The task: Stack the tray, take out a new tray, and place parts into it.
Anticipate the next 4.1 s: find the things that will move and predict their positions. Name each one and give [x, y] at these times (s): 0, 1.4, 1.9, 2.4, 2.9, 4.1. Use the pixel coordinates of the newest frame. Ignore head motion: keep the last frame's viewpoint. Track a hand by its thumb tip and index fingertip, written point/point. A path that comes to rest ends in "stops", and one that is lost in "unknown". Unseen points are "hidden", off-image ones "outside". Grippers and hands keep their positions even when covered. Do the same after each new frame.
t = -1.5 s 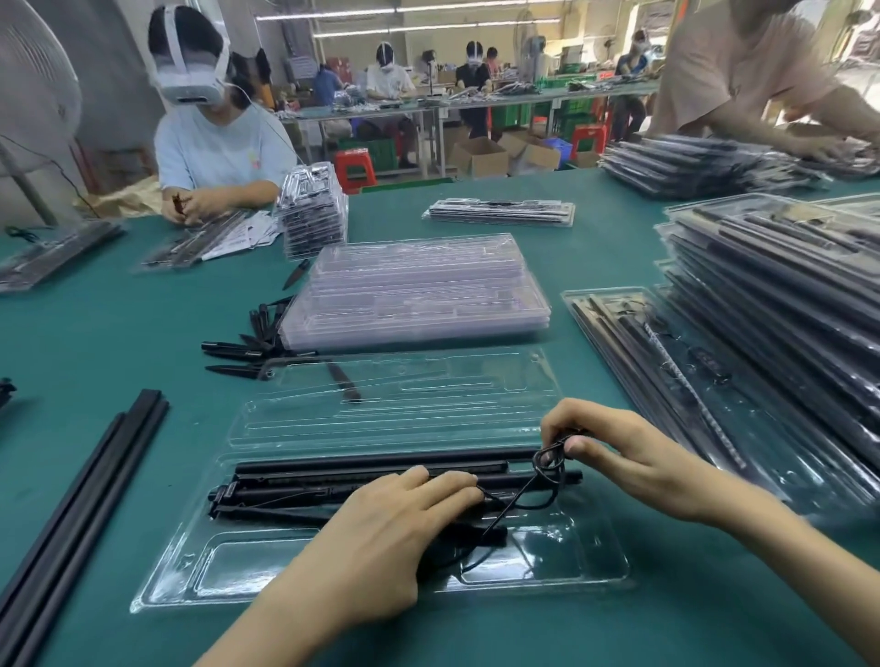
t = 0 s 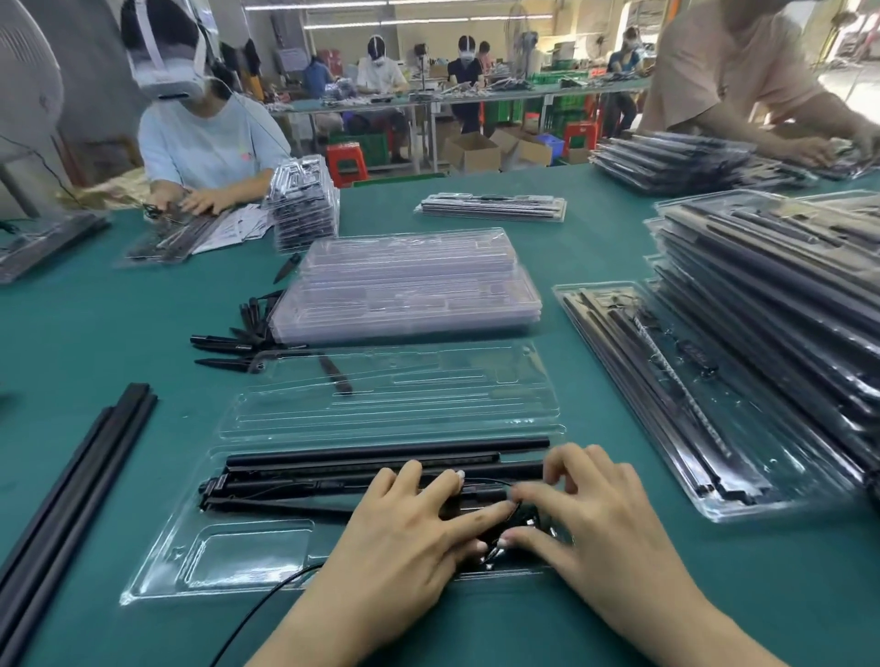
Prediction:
left hand: [484, 543]/[509, 512] [517, 592]/[489, 499] [498, 579]/[471, 508] [500, 578]/[470, 500] [488, 521]/[491, 483] [521, 525]/[503, 453]
right hand: [500, 529]/[514, 504] [543, 562]/[533, 529] [533, 562]/[514, 511] [539, 555]/[514, 510] [526, 537]/[511, 505] [537, 546]/[527, 549]

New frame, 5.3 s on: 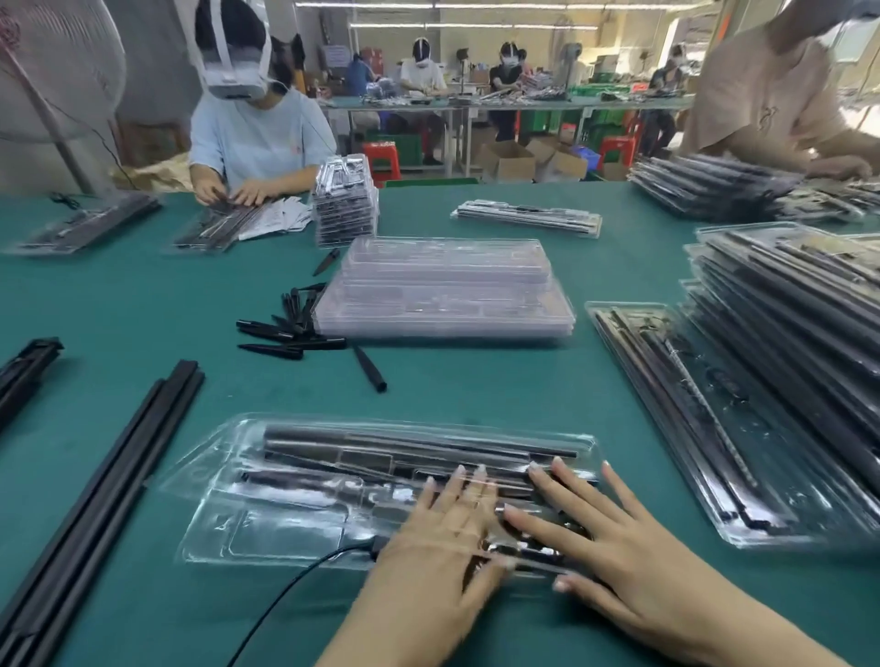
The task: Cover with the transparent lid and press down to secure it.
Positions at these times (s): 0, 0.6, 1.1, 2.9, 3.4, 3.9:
left hand: [520, 538]/[510, 454] [443, 473]/[465, 394] [496, 521]/[498, 480] unknown

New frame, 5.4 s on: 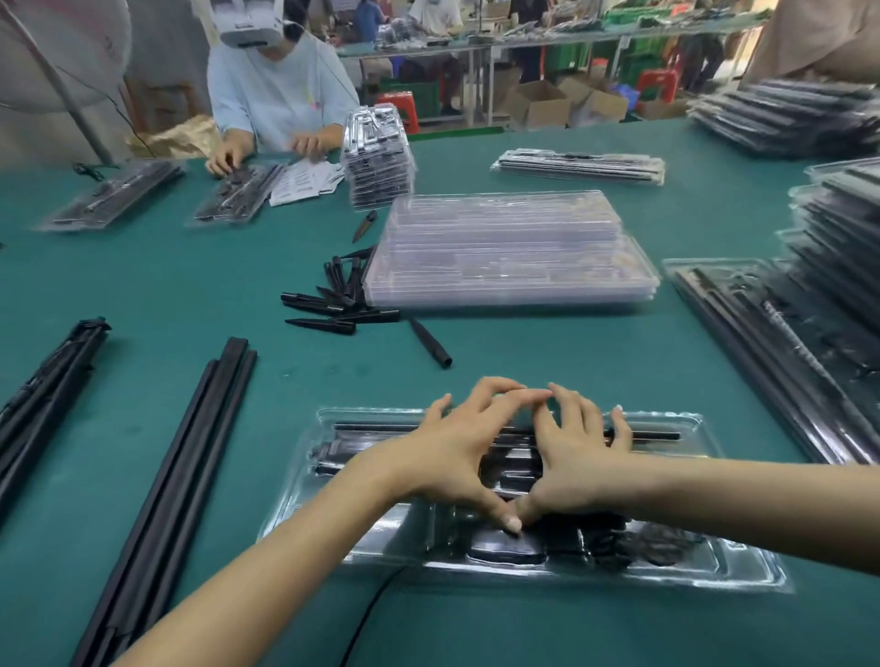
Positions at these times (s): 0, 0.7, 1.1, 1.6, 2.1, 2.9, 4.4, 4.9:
clear plastic clamshell tray: [516, 495] [520, 500] [522, 516] [511, 513] [514, 507] [514, 511] [538, 512] outside
black folded light rods with cable: [509, 474] [512, 474] [516, 486] [502, 488] [500, 482] [505, 487] [513, 481] [671, 632]
left hand: [524, 530]/[551, 389] [405, 446]/[403, 352] [291, 488]/[279, 453] [294, 504]/[280, 486] [307, 492]/[285, 479] [328, 481]/[275, 500] [307, 507]/[292, 535] unknown
right hand: [496, 516]/[523, 387] [482, 512]/[491, 379] [282, 515]/[287, 371] [290, 525]/[274, 423] [303, 508]/[277, 419] [303, 442]/[287, 393] [487, 554]/[489, 561] [823, 620]/[790, 621]

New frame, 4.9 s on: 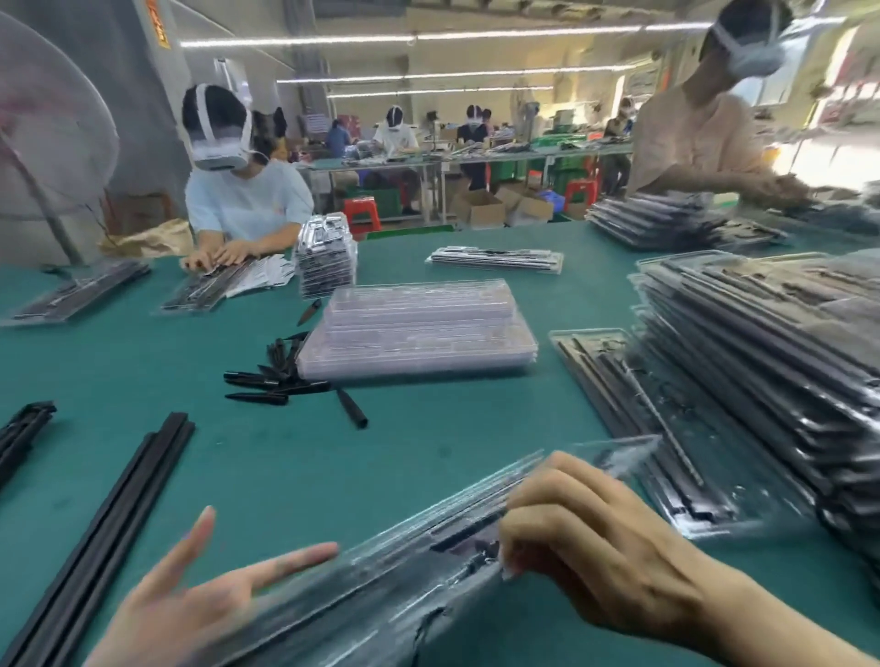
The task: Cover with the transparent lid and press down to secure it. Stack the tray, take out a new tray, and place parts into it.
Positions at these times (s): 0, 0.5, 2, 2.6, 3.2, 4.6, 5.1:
clear plastic clamshell tray: [413, 564] [657, 461] [680, 422] [642, 398] stops
black folded light rods with cable: [426, 557] [606, 457] [667, 420] [643, 400] stops
clear plastic clamshell tray: hidden hidden hidden [425, 337] [416, 333] [435, 370] [430, 416]
long black tube: hidden hidden hidden hidden hidden [131, 497] [242, 499]
right hand: [488, 523]/[480, 531] [778, 377]/[734, 372] [736, 464]/[719, 462] [433, 346]/[437, 343] [430, 349]/[436, 352] [473, 409]/[494, 424] unknown

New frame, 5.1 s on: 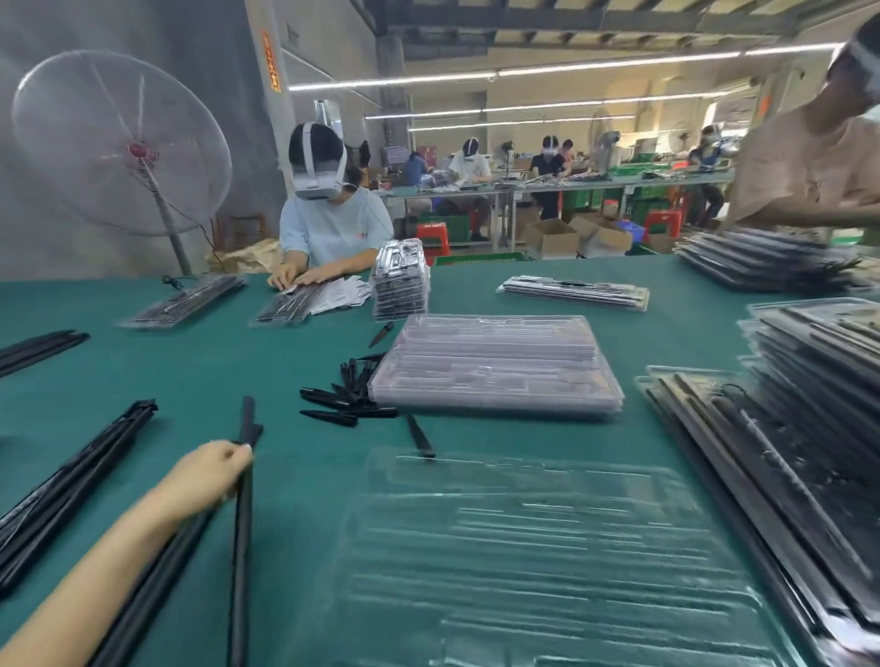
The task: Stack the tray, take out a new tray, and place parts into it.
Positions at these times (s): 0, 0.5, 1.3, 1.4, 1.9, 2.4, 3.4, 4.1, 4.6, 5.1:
clear plastic clamshell tray: [520, 475] [521, 578] [521, 578] [521, 578] [493, 561] [485, 551] [483, 561] [490, 547] stops
long black tube: [311, 528] [460, 560] [511, 620] [511, 616] [489, 584] [482, 558] [488, 573] [487, 544] [487, 545] [497, 544]

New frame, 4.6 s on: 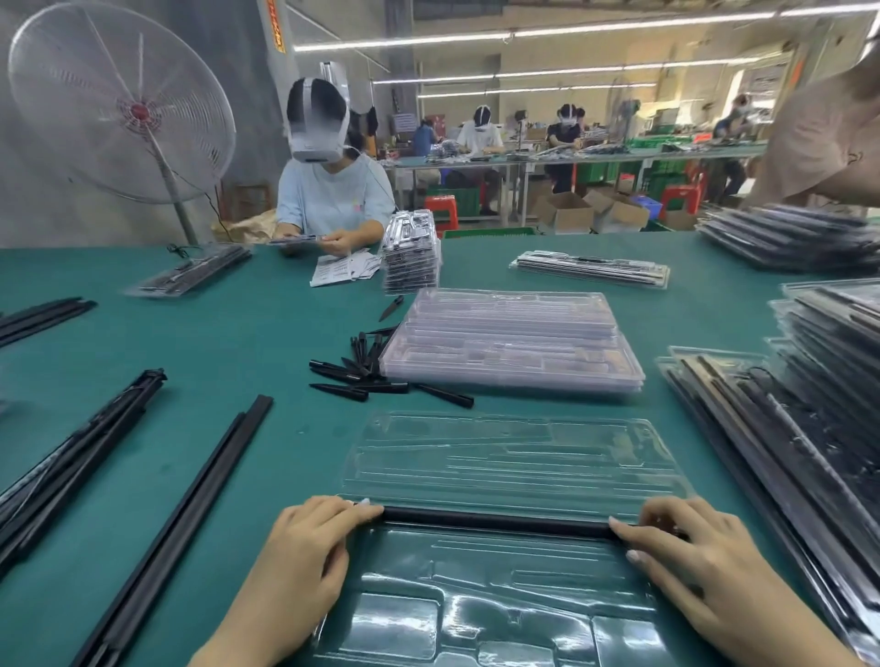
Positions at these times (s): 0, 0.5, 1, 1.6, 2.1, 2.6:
black plastic spike: [341, 392] [341, 392] [336, 392] [349, 377] [632, 590] [586, 587]
left hand: [338, 545]/[383, 514] [305, 500]/[334, 480] [340, 399]/[359, 367] [371, 391]/[372, 379] [666, 592]/[674, 560] [436, 480]/[446, 459]
right hand: [638, 538]/[610, 530] [646, 510]/[615, 512] [541, 513]/[528, 522] [636, 440]/[618, 437] [632, 453]/[617, 453] [627, 474]/[609, 475]

